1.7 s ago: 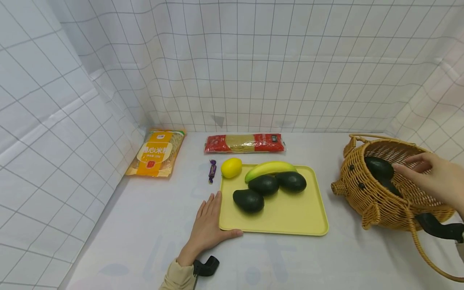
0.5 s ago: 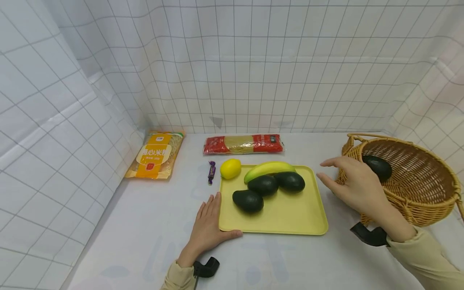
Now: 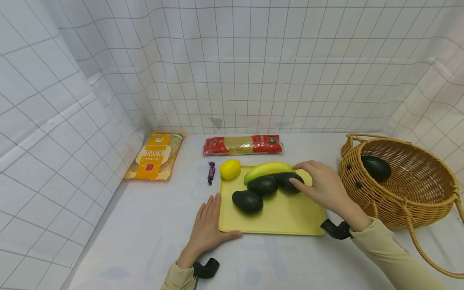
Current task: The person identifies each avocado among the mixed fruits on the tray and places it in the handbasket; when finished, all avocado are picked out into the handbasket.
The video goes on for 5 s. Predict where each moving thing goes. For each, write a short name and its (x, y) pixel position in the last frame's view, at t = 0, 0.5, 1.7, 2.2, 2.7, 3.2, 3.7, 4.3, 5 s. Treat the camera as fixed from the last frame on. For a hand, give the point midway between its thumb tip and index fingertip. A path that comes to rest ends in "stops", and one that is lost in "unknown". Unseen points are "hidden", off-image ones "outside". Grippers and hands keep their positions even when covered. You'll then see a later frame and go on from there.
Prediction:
dark green avocado: (289, 182) (290, 182) (288, 181) (291, 185) (294, 191) (298, 192) (305, 181) (323, 163) (376, 144)
right hand: (284, 175) (278, 179) (278, 181) (280, 184) (283, 191) (287, 191) (293, 179) (311, 162) (365, 143)

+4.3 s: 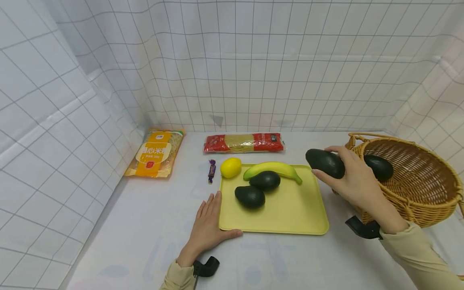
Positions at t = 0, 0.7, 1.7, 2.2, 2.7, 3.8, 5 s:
dark green avocado: (326, 163) (379, 144) (409, 154) (402, 157) (399, 162) (417, 193) (417, 193)
right hand: (313, 161) (369, 143) (398, 150) (391, 153) (385, 158) (346, 173) (258, 178)

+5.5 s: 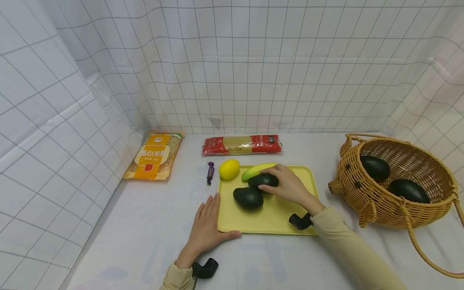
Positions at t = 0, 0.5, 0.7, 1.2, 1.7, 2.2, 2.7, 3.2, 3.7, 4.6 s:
dark green avocado: (263, 182) (265, 183) (267, 184) (271, 187) (280, 179) (305, 162) (341, 149) (378, 144) (396, 149) (393, 154)
right hand: (252, 180) (254, 181) (255, 182) (259, 185) (268, 177) (294, 160) (332, 148) (368, 142) (386, 146) (382, 151)

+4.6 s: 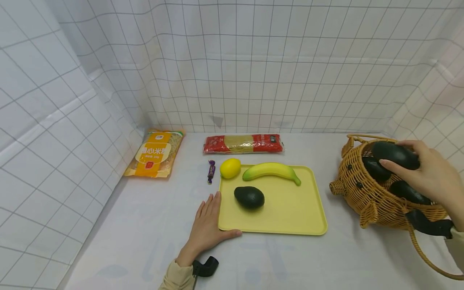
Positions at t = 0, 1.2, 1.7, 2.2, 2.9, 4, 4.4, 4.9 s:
dark green avocado: (395, 155) (394, 163) (393, 184) stops
right hand: (384, 152) (385, 159) (383, 165) (356, 170) (278, 180) (237, 194) (236, 197) (237, 199)

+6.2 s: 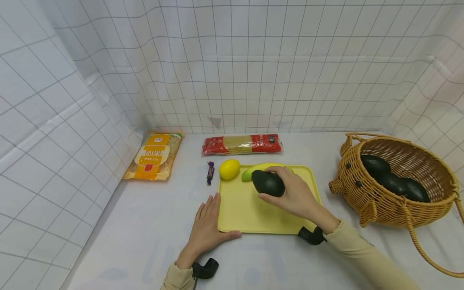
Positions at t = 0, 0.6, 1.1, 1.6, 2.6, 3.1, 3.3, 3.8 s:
dark green avocado: (268, 184) (303, 162) (339, 151) (372, 146) (397, 151) (397, 155) (396, 156) hidden
right hand: (255, 183) (290, 162) (326, 149) (361, 144) (383, 149) (385, 152) (384, 155) unknown

